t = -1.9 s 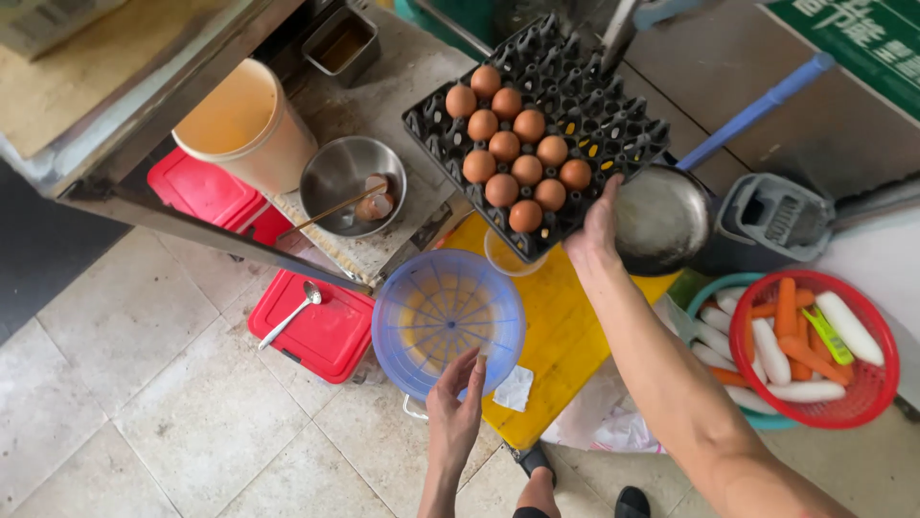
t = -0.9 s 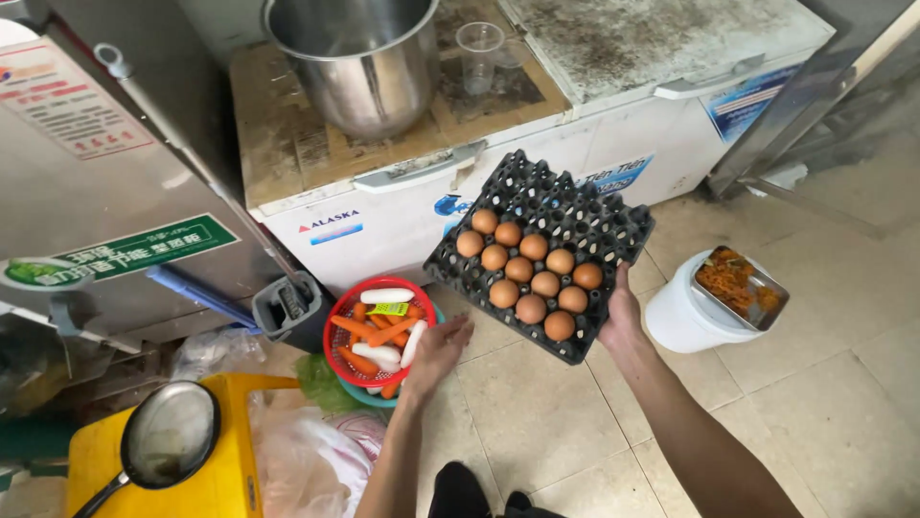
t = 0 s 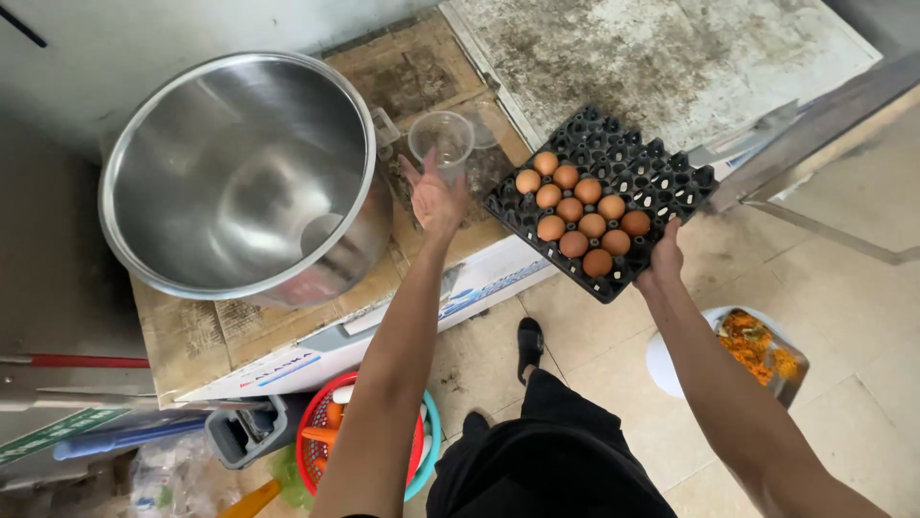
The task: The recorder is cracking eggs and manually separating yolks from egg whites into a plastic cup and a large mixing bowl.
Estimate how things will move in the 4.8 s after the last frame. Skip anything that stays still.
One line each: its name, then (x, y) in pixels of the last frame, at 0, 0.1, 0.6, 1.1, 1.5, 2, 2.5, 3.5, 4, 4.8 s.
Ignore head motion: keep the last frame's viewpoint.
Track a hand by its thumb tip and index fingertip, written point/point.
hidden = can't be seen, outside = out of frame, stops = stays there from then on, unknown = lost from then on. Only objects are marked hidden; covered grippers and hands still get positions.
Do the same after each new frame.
black plastic egg tray: (601, 201) (612, 171) (539, 90) (522, 91) (538, 124) stops
clear plastic cup: (441, 145) (446, 129) (398, 78) (415, 109) stops
brown egg: (546, 163) (555, 134) (486, 65) (482, 53) (487, 56) (487, 56) (487, 56) (438, 35) (429, 19) (367, 20)
brown egg: (528, 181) (539, 154) (473, 91) (462, 75) (481, 117) stops
left hand: (465, 176)/(427, 140) (461, 153)/(444, 146) (421, 101)/(398, 94) (470, 124)/(434, 125) (552, 112)/(543, 92) (472, 463)/(464, 448) (470, 484)/(475, 487) (565, 454)/(565, 449) (523, 329)/(503, 329) (443, 100)/(429, 88)
right hand: (680, 218)/(644, 210) (685, 183)/(648, 175) (606, 92)/(573, 96) (573, 134)/(544, 151) (626, 83)/(596, 98) (674, 312)/(679, 285) (677, 423)/(685, 427) (441, 44)/(430, 50) (434, 24)/(411, 36) (397, 20)/(380, 15)

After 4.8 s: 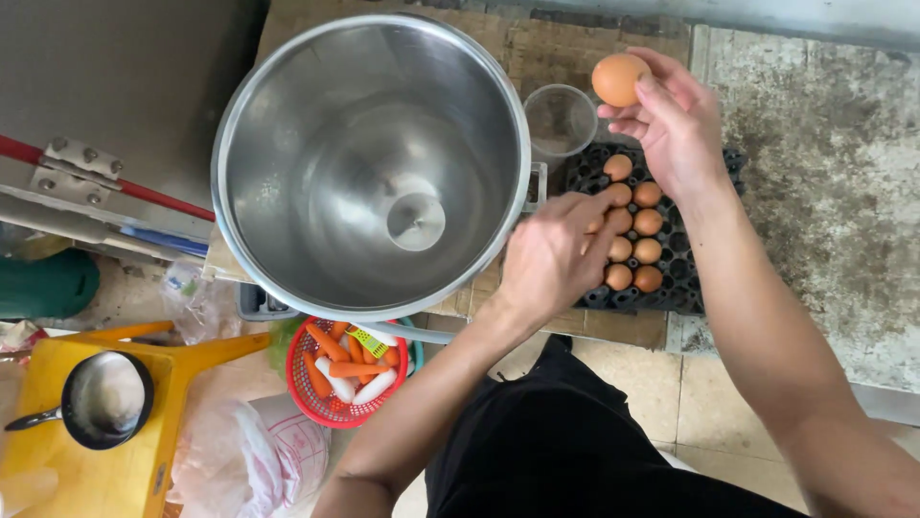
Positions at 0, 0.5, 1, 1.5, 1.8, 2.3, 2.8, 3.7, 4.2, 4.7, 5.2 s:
large steel mixing bowl: (371, 167) (371, 167) (406, 148) (443, 139) (396, 170) stops
brown egg: (621, 79) (613, 93) (637, 88) (633, 97) (613, 104) (650, 112) (621, 139) (610, 143) (608, 141) (613, 143) (619, 134)
left hand: (622, 225)/(617, 196) (491, 211)/(471, 192) (482, 270)/(449, 269) (497, 264)/(464, 256) (490, 200)/(480, 188) (622, 144)/(613, 85) (619, 153)/(602, 119) (604, 157)/(602, 134) (607, 118)/(593, 112) (573, 118)/(561, 112) (558, 139)/(558, 128)
right hand: (643, 81)/(628, 53) (629, 89)/(608, 69) (641, 93)/(612, 61) (614, 118)/(618, 63) (587, 142)/(586, 89) (653, 97)/(631, 78) (610, 155)/(602, 123) (597, 153)/(592, 135) (609, 145)/(592, 132) (616, 148)/(599, 123) (621, 141)/(607, 115)

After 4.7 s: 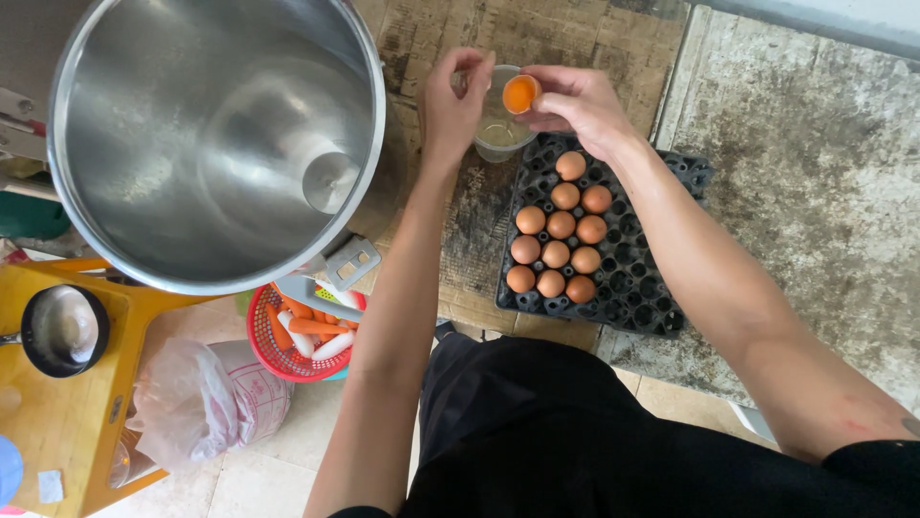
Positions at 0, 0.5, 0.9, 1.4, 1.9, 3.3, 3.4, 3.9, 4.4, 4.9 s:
brown egg: (522, 95) (527, 85) (524, 86) (539, 76) (533, 79) (529, 77) (530, 73) (536, 65) (529, 75) (536, 69)
left hand: (491, 63)/(481, 55) (479, 87)/(482, 74) (492, 92)/(495, 73) (484, 87)/(489, 69) (493, 83)/(497, 61) (497, 78)/(500, 57) (495, 77)/(499, 57) (485, 74)/(491, 53) (495, 77)/(494, 53) (495, 89)/(492, 71)
right hand: (539, 99)/(523, 69) (542, 91)/(531, 60) (531, 96)/(524, 61) (532, 101)/(526, 57) (537, 92)/(536, 52) (526, 98)/(525, 51) (525, 97)/(524, 48) (533, 88)/(543, 37) (537, 85)/(534, 52) (545, 79)/(546, 41)

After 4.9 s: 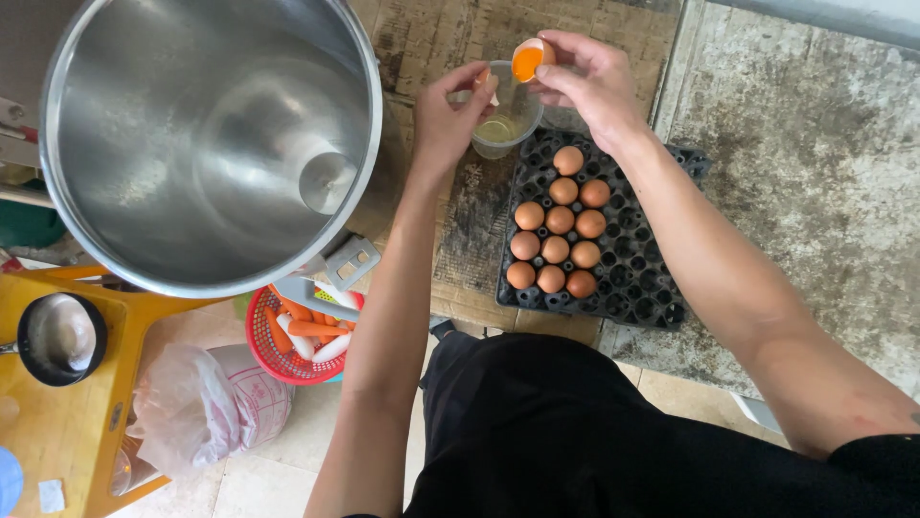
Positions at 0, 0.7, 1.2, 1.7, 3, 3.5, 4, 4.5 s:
brown egg: (533, 60) (533, 66) (529, 65) (540, 66) (534, 84) (538, 84) (570, 22) (581, 170)
brown egg: (568, 161) (568, 161) (568, 161) (568, 161) (568, 161) (568, 161) (568, 161) (610, 120)
left hand: (493, 83)/(489, 64) (487, 77)/(483, 54) (488, 74)/(491, 58) (470, 72)/(477, 54) (372, 135)/(376, 125) (361, 90)/(368, 68) (536, 22)/(550, 11) (547, 99)/(545, 88)
right hand: (543, 70)/(543, 31) (543, 71)/(540, 39) (521, 90)/(524, 44) (528, 89)/(531, 47) (541, 101)/(543, 60) (542, 110)/(538, 70) (564, 59)/outside (585, 148)/(585, 108)

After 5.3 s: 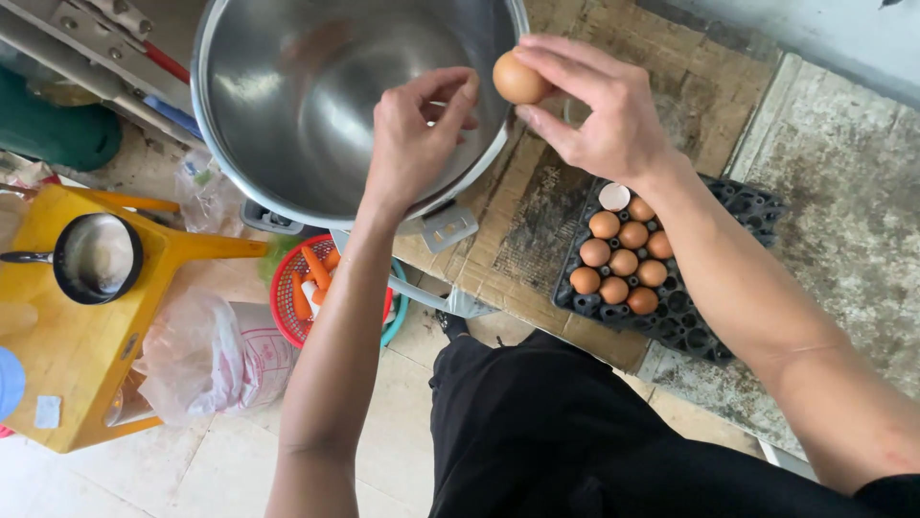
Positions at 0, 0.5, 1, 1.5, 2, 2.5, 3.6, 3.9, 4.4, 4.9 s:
brown egg: (522, 76) (543, 71) (619, 84) (595, 120) (595, 119) (595, 122) (592, 127) (599, 118) (597, 108) (600, 105)
left hand: (471, 86)/(472, 73) (515, 109)/(511, 43) (612, 106)/(619, 54) (615, 141)/(610, 110) (605, 130)/(607, 108) (599, 124)/(604, 106) (577, 85)/(582, 74) (552, 96)/(554, 90) (558, 103)/(567, 98) (565, 105)/(576, 97)
right hand: (526, 113)/(521, 53) (555, 99)/(551, 36) (627, 98)/(622, 61) (602, 127)/(594, 107) (603, 124)/(594, 108) (604, 126)/(595, 109) (607, 137)/(594, 109) (613, 127)/(603, 94) (608, 122)/(602, 87) (603, 125)/(606, 82)

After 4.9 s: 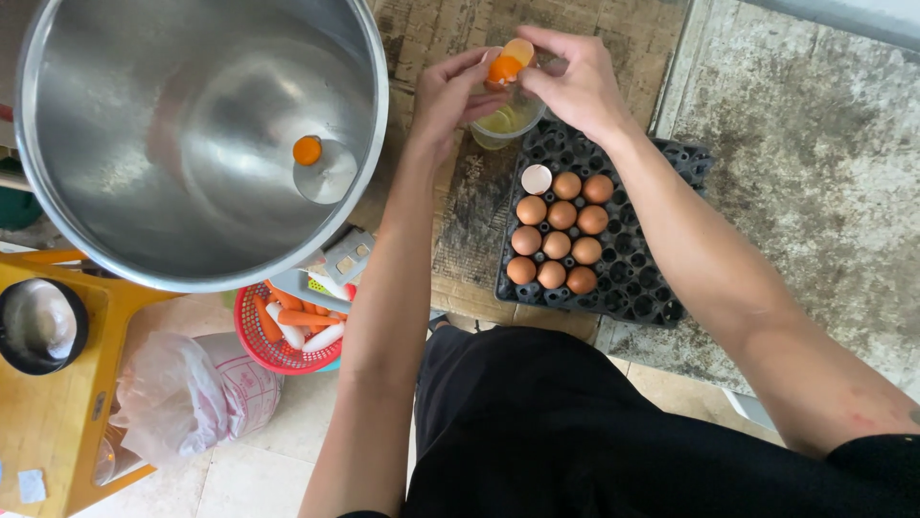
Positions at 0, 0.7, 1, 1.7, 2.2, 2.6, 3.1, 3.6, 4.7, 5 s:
brown egg: (517, 55) (524, 54) (536, 48) (520, 63) (525, 64) (524, 56) (525, 54) (542, 50) (525, 59) (522, 61)
left hand: (484, 59)/(495, 48) (482, 65)/(493, 48) (481, 64)/(491, 46) (488, 50)/(490, 38) (479, 50)/(474, 42) (490, 59)/(482, 45) (486, 62)/(493, 45) (478, 57)/(487, 44) (487, 66)/(477, 52) (489, 57)/(485, 33)

